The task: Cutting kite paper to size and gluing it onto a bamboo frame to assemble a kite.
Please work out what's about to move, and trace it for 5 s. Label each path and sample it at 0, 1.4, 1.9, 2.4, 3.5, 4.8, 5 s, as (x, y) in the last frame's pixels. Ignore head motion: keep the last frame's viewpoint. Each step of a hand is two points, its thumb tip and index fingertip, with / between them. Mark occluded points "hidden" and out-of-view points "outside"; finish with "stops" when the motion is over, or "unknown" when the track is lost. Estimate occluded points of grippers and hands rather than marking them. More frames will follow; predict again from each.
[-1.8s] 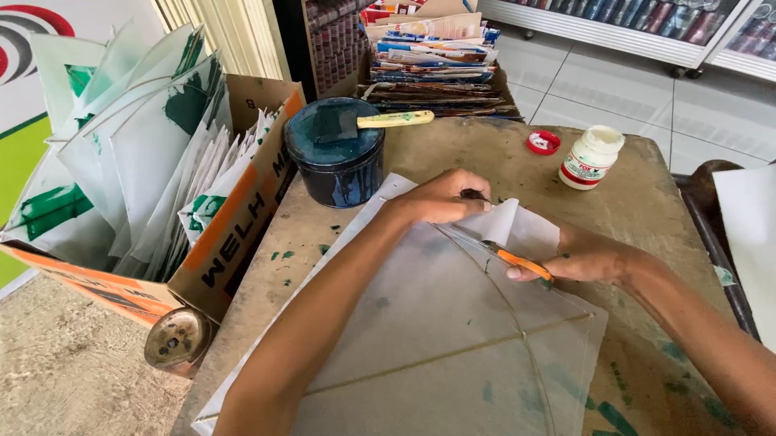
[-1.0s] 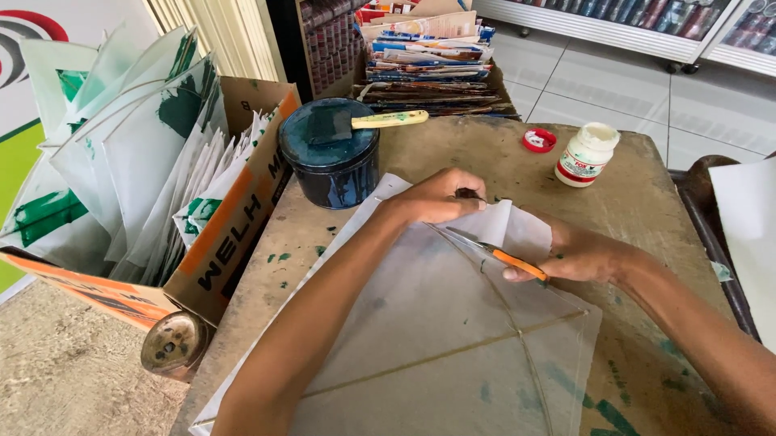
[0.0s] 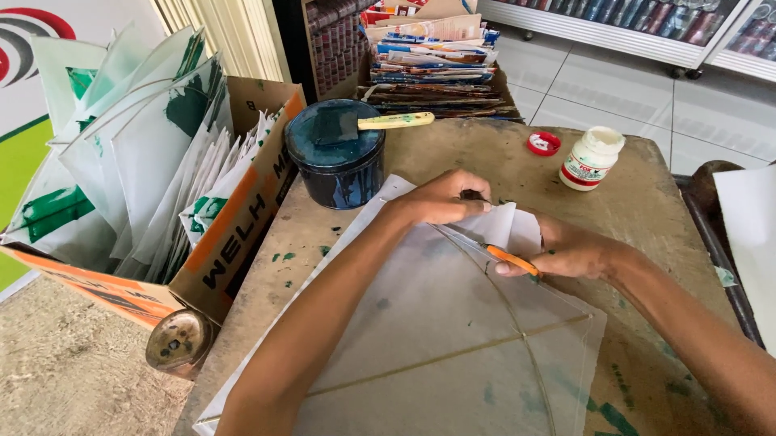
orange-handled scissors: (489, 249) (485, 248) (593, 281) (548, 248) (536, 269) (557, 299) (561, 309)
paper kite with bamboo frame: (418, 339) (420, 341) (419, 344) (421, 357) (470, 396) (463, 396) (460, 392)
white paper offcut strip: (504, 226) (505, 225) (526, 246) (534, 266) (630, 323) (652, 351) (557, 282)
left hand: (486, 206)/(492, 210) (484, 206)/(492, 208) (472, 223)/(490, 194) (466, 271)/(469, 271) (473, 247)/(475, 237) (517, 242)/(517, 237) (527, 251)/(521, 238)
right hand: (500, 285)/(496, 256) (498, 281)/(489, 245) (615, 315)/(596, 237) (551, 286)/(547, 247) (520, 290)/(533, 271) (552, 331)/(549, 306) (567, 332)/(561, 326)

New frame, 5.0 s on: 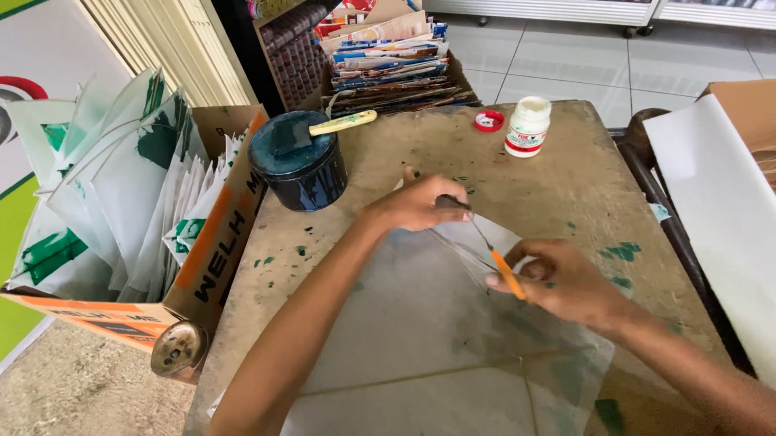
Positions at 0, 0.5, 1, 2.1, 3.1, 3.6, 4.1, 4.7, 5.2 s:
orange-handled scissors: (497, 260) (497, 255) (482, 254) (475, 249) (472, 249) (471, 249) (464, 245) (458, 242) (456, 242)
paper kite with bamboo frame: (430, 351) (422, 346) stops
white paper offcut strip: (503, 240) (566, 290) (563, 292) (557, 285) stops
left hand: (470, 217)/(466, 208) (463, 211)/(459, 216) (460, 208)/(457, 215) (460, 206)/(461, 212) (460, 206)/(461, 209) (460, 206)/(460, 211) (461, 208)/(463, 206) (461, 208)/(461, 207) (446, 190)/(447, 197)
right hand: (502, 278)/(502, 275) (497, 272)/(519, 276) (483, 273)/(513, 271) (477, 270)/(496, 270) (475, 272)/(500, 272) (475, 274)/(498, 273) (465, 269)/(478, 265) stops

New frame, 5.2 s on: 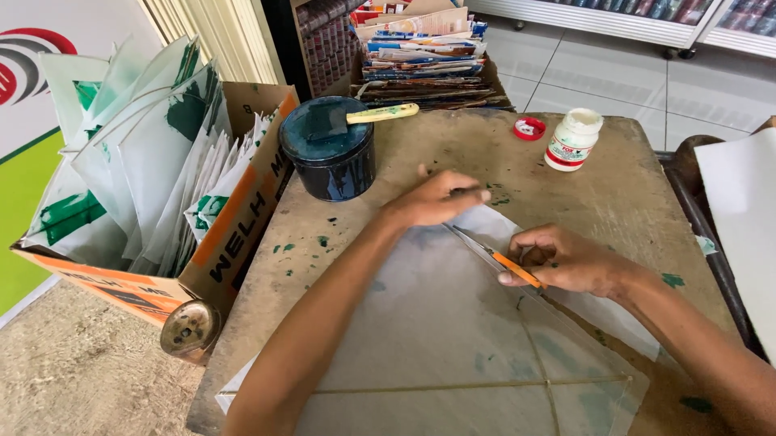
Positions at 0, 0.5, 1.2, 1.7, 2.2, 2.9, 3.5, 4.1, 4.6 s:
orange-handled scissors: (495, 254) (496, 254) (486, 246) (484, 245) (481, 244) (476, 240) (470, 234) (468, 232) (466, 230)
white paper offcut strip: (594, 310) (591, 310) (583, 302) (582, 301) (577, 298) (575, 294) (569, 288) (568, 286) (564, 284)
left hand: (488, 198)/(486, 205) (467, 202)/(473, 197) (466, 201)/(475, 194) (469, 202)/(472, 195) (467, 200)/(473, 199) (464, 199)/(471, 199) (465, 200)/(470, 199) (453, 189)/(465, 187) (437, 185)/(450, 172)
right hand: (496, 283)/(511, 278) (494, 277)/(510, 274) (485, 268)/(499, 266) (485, 271)/(498, 267) (481, 268)/(495, 264) (476, 264)/(489, 259) (473, 260)/(483, 253) (468, 254)/(478, 247) (467, 254)/(478, 247)

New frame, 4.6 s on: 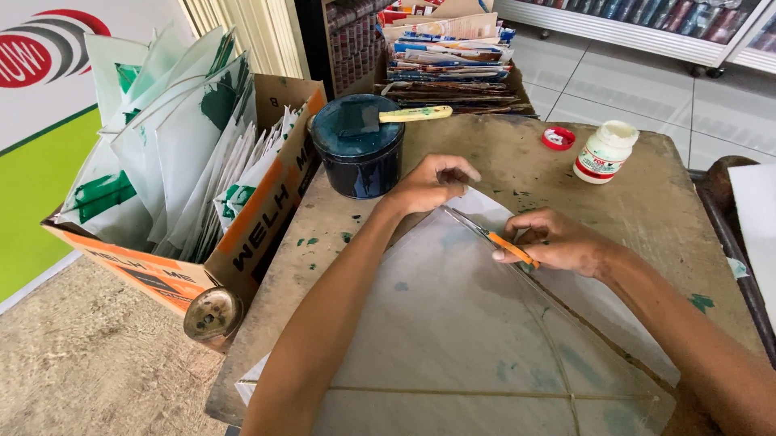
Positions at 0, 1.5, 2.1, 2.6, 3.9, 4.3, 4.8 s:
orange-handled scissors: (491, 236) (480, 226) (478, 224) (477, 223) (572, 243) (586, 249) (611, 249)
paper kite with bamboo frame: (455, 358) (457, 355) (457, 357) (457, 358) (451, 361) (465, 369) (465, 372)
white paper offcut strip: (589, 297) (574, 282) (567, 280) (567, 280) (581, 283) (607, 306) (620, 318)
left hand: (464, 188)/(478, 177) (468, 186)/(478, 179) (467, 187)/(477, 180) (467, 188)/(476, 180) (462, 185)/(476, 191) (527, 240)/(523, 223) (584, 272)/(559, 243)
right hand: (491, 260)/(502, 254) (481, 244)/(490, 240) (478, 246)/(489, 241) (478, 245)/(488, 240) (558, 265)/(560, 256) (575, 253)/(572, 259) (597, 246)/(594, 261)

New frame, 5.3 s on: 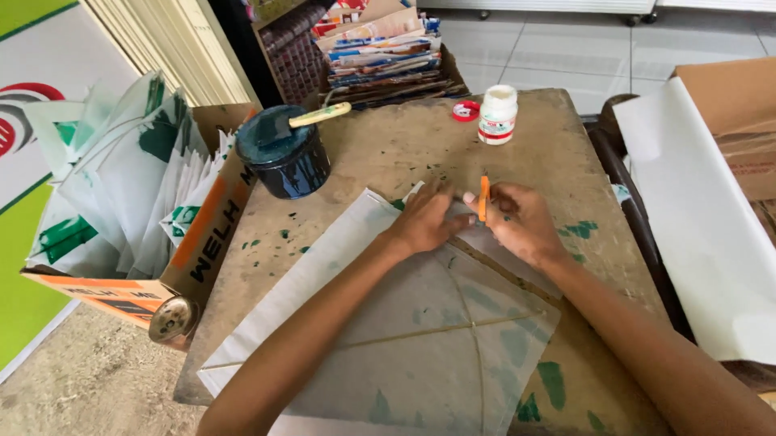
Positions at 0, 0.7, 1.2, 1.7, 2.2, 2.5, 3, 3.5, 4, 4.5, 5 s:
orange-handled scissors: (484, 193) (494, 178) (498, 174) (487, 177) (493, 178) (503, 173) (501, 172) (548, 147) (540, 130) (532, 136) (538, 137)
white paper offcut strip: (497, 248) (489, 242) (486, 239) (479, 232) (480, 215) (476, 183) (505, 163) (542, 185) (550, 179) (563, 167) (622, 171)
left hand: (470, 219)/(456, 203) (465, 212)/(457, 211) (465, 204)/(433, 165) (427, 182)/(418, 172) (483, 178)/(474, 160) (476, 172)/(470, 164) (498, 167)/(499, 184) (535, 136)/(528, 141) (542, 133)/(542, 127) (528, 130)/(536, 122) (614, 152)/(621, 131)
right hand: (475, 196)/(478, 204) (477, 197)/(482, 194) (482, 196)/(491, 183) (475, 202)/(482, 183) (477, 203)/(484, 186) (479, 196)/(489, 182) (482, 199)/(489, 181) (540, 167)/(552, 143) (539, 158)/(557, 142) (546, 150)/(552, 147) (607, 150)/(609, 139)

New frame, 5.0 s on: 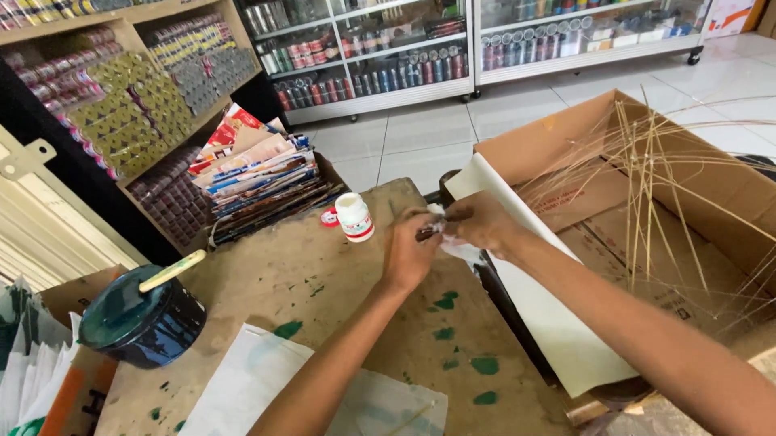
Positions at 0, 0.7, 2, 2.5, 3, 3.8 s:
paper kite with bamboo frame: (333, 394) (333, 394) (333, 394) outside outside (307, 418)
white paper offcut strip: (455, 242) (466, 270) (453, 277) (466, 270) stops
left hand: (440, 231)/(439, 212) (461, 254)/(458, 266) (392, 346)/(407, 338) (313, 396)/(327, 385) (313, 381)/(312, 383) (287, 310)/(288, 305)
right hand: (439, 227)/(440, 217) (476, 266)/(471, 248) (462, 274)/(464, 244) (353, 373)/(355, 339) (339, 405)/(344, 396) (344, 325)/(343, 312)

